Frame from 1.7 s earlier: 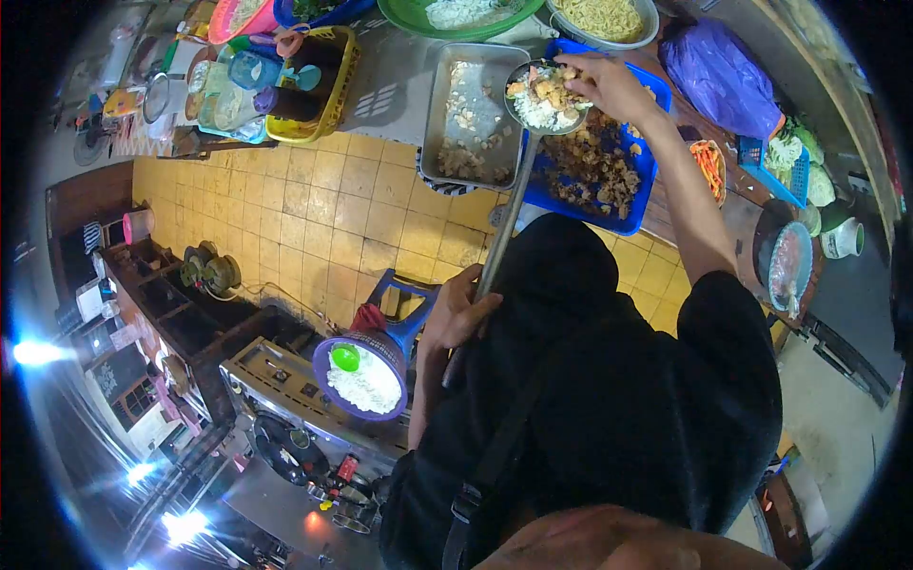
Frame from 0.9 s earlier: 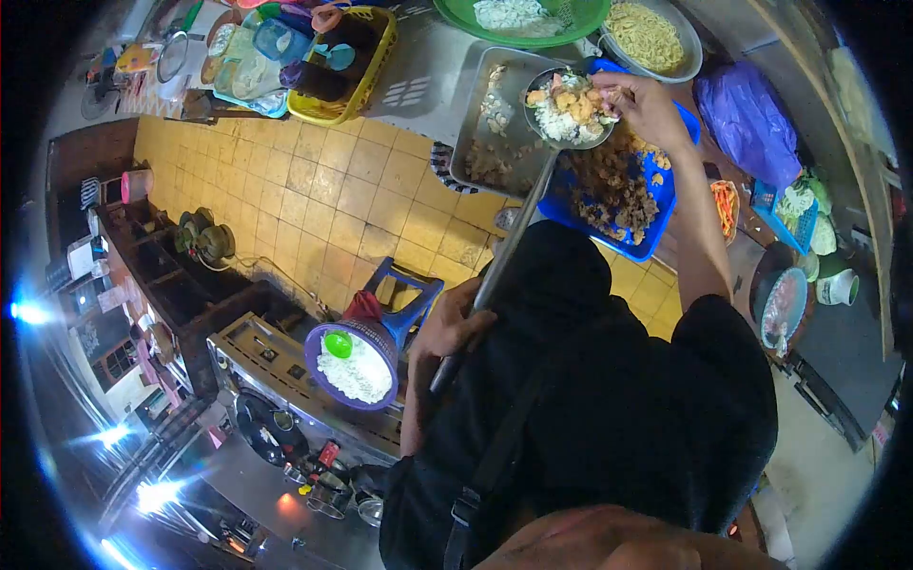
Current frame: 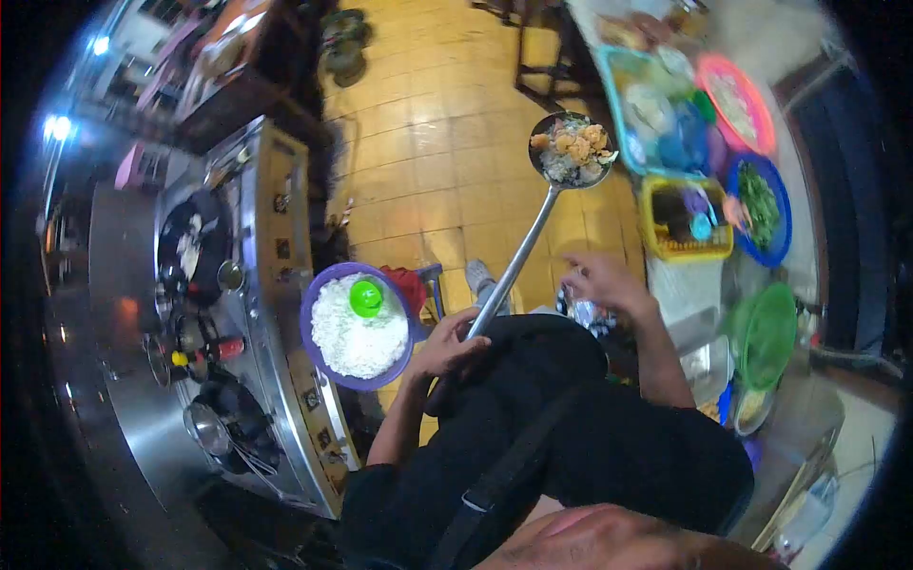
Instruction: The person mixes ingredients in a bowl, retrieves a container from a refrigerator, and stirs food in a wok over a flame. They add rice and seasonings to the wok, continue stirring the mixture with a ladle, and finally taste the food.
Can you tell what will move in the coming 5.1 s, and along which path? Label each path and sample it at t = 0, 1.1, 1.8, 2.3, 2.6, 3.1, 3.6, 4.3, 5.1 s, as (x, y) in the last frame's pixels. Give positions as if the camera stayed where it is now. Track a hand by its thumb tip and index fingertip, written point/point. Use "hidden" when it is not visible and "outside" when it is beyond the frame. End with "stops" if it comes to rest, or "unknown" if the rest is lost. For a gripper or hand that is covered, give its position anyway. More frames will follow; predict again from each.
long steel ladle: (536, 231) (179, 211) (168, 223) (161, 210) (168, 202) (181, 209) (159, 208) (165, 192) (180, 210)
black wok with handle: (193, 245) (193, 245) (186, 249) (180, 240) (178, 237) (182, 244) (175, 234) (171, 234) (187, 250)
left hand: (486, 338)/(487, 315) (242, 216)/(247, 214) (217, 223)/(223, 229) (170, 204)/(173, 204) (183, 194)/(186, 193) (201, 213)/(203, 215) (164, 192)/(169, 192) (188, 192)/(193, 192) (231, 215)/(236, 221)
right hand: (567, 277)/(569, 258) (206, 195)/(201, 193) (183, 182)/(178, 185) (175, 164)/(173, 168) (184, 153)/(181, 158) (197, 183)/(200, 183) (169, 163)/(169, 167) (182, 150)/(175, 160) (182, 177)/(186, 174)

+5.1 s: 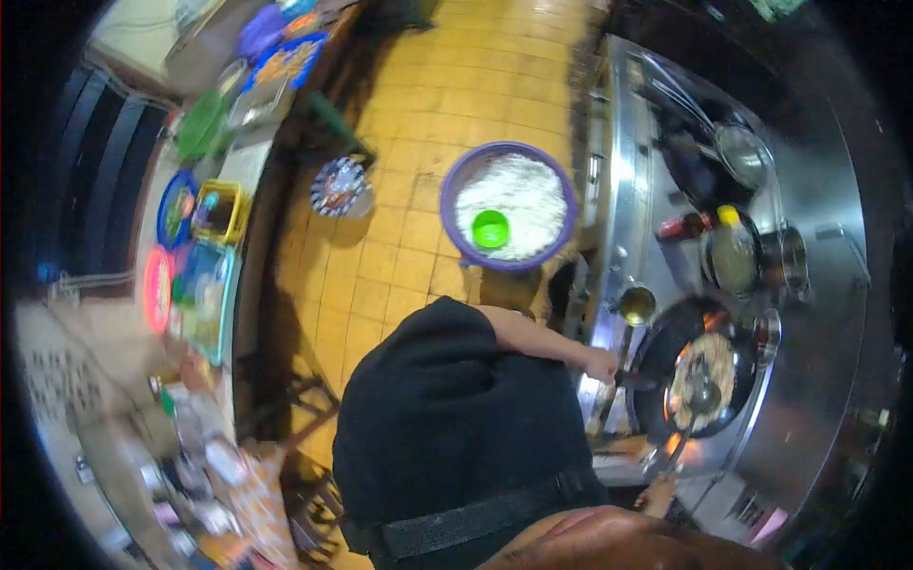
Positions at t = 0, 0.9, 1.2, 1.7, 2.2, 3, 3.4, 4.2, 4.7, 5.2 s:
long steel ladle: (688, 427) (688, 423) (687, 429) (682, 440) (684, 455) (691, 439) (678, 439) (690, 431) (685, 438) (693, 458)
black wok with handle: (699, 373) (705, 373) (712, 387) (708, 407) (714, 415) (713, 413) (715, 417) (715, 394) (710, 403) (717, 417)
left hand: (605, 381)/(607, 373) (609, 447)/(611, 446) (633, 395)/(635, 370) (665, 417)/(659, 414) (635, 435)/(629, 434) (673, 464)/(667, 461) (642, 450)/(635, 448) (650, 403)/(648, 397) (654, 420)/(650, 417) (634, 441)/(628, 437)
right hand: (665, 468)/(660, 469) (653, 449)/(664, 447) (657, 457)/(656, 457) (625, 508)/(647, 491) (622, 508)/(646, 497) (649, 498)/(660, 491) (617, 499)/(644, 483) (656, 443)/(660, 444) (628, 508)/(655, 490) (634, 504)/(656, 496)

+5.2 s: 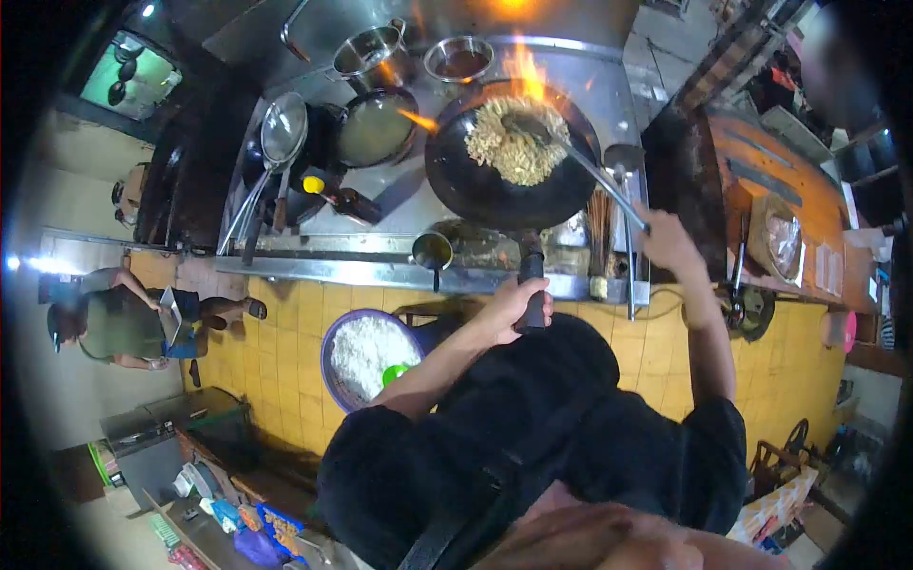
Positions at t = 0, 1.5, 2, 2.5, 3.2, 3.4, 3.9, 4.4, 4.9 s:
long steel ladle: (581, 160) (591, 178) (575, 158) (561, 204) (558, 177) (575, 168) (562, 163) (566, 207) (594, 182)
black wok with handle: (512, 157) (533, 162) (522, 131) (529, 148) (507, 147) (505, 134) (524, 136) (542, 159) (550, 169)
left hand: (547, 277)/(544, 284) (547, 274)/(543, 280) (529, 233)/(525, 237) (532, 239)/(530, 246) (530, 240)/(527, 242) (523, 230)/(517, 228) (530, 228)/(527, 233) (537, 248)/(535, 254) (544, 282)/(541, 287)
right hand: (647, 230)/(635, 199) (648, 239)/(641, 208) (599, 201)/(605, 197) (636, 265)/(622, 235) (581, 224)/(584, 210) (602, 203)/(601, 193) (591, 194)/(598, 178) (628, 260)/(614, 234) (630, 238)/(625, 222)

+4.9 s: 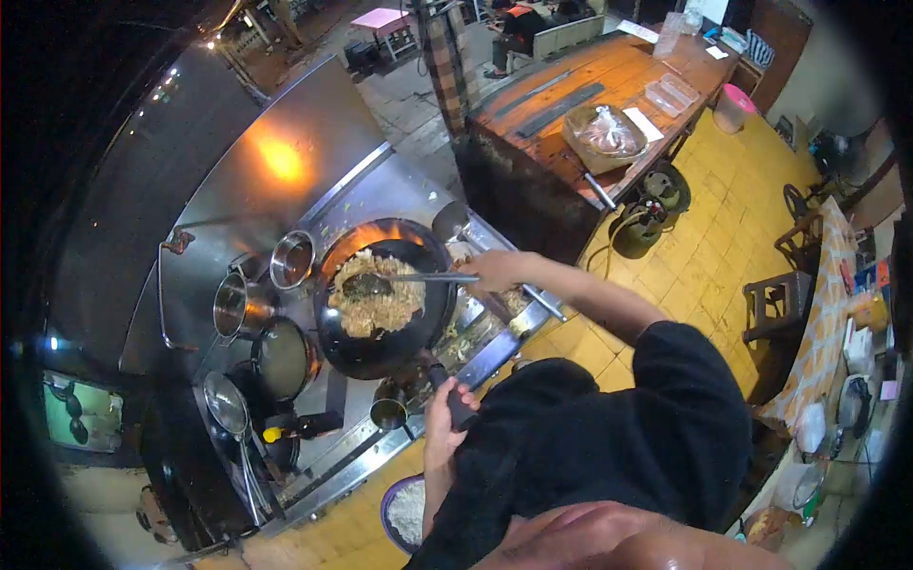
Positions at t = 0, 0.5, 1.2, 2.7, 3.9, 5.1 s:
long steel ladle: (421, 278) (404, 281) (416, 311) (412, 302) (403, 289) (414, 309)
black wok with handle: (382, 304) (364, 279) (377, 301) (352, 297) (358, 313) (359, 314)
left hand: (450, 376)/(454, 380) (429, 345)/(432, 352) (441, 354)/(444, 361) (423, 346)/(424, 347) (436, 359)/(442, 365) (409, 349)/(417, 359)
right hand: (480, 286)/(470, 277) (441, 285)/(440, 272) (485, 305)/(460, 295) (477, 291)/(457, 280) (457, 289)/(449, 283) (498, 298)/(465, 288)

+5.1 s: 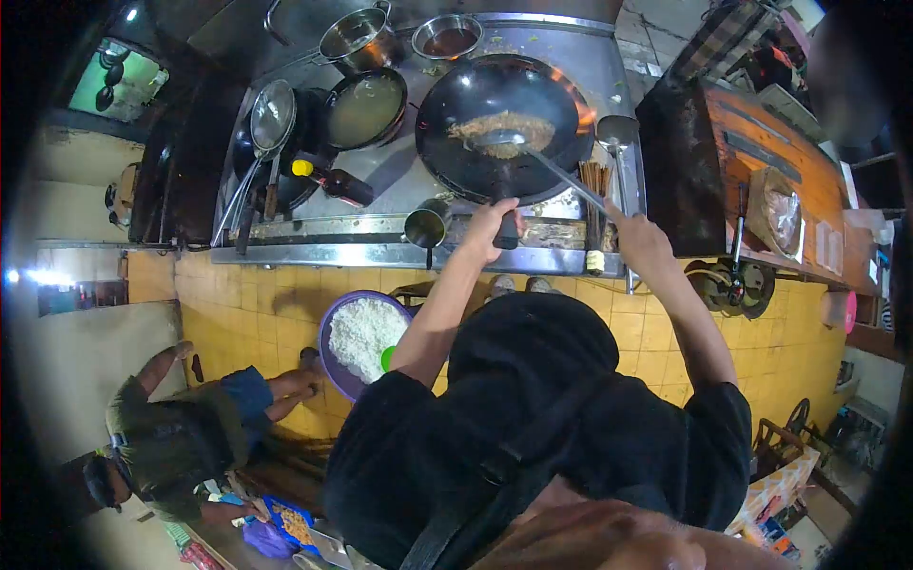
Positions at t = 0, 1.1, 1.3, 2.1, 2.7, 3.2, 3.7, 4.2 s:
long steel ladle: (553, 168) (534, 141) (540, 151) (534, 164) (557, 165) (555, 173) (551, 185) (550, 172)
black wok with handle: (502, 127) (499, 103) (499, 106) (504, 141) (503, 134) stops
left hand: (517, 196)/(516, 210) (519, 200)/(515, 203) (518, 200)/(515, 203) (541, 192)/(540, 205) (540, 237)/(541, 248) (557, 255)/(555, 269) (527, 204)/(528, 215) (530, 219)/(530, 229)
right hand: (630, 233)/(612, 197) (584, 201)/(578, 192) (584, 199)/(585, 186) (628, 216)/(616, 187) (626, 236)/(611, 198) (624, 235)/(607, 204) (618, 242)/(599, 209) (606, 231)/(592, 199)

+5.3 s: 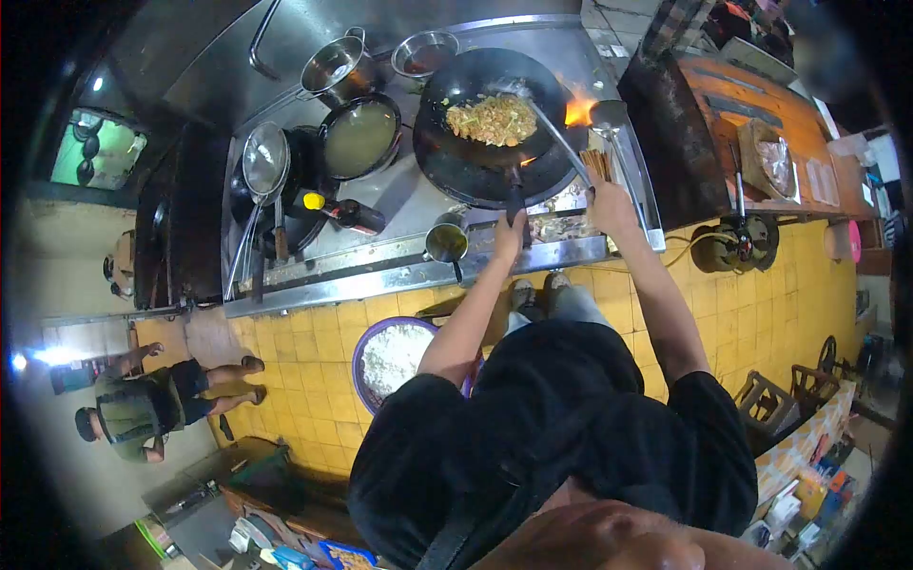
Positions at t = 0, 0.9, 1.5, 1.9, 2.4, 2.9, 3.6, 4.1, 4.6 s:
long steel ladle: (556, 138) (588, 195) (756, 396) (740, 491) (701, 542) (675, 555) (670, 560) (666, 562) (662, 559)
left hand: (525, 208)/(522, 213) (595, 250)/(599, 257) (717, 420)/(715, 415) (721, 484)/(722, 480) (725, 507)/(721, 506) (717, 513)/(716, 511) (711, 521)/(711, 520) stops
right hand: (592, 190)/(591, 163) (615, 252)/(615, 239) (656, 471)/(654, 470) (620, 551)/(622, 545) outside outside outside outside outside

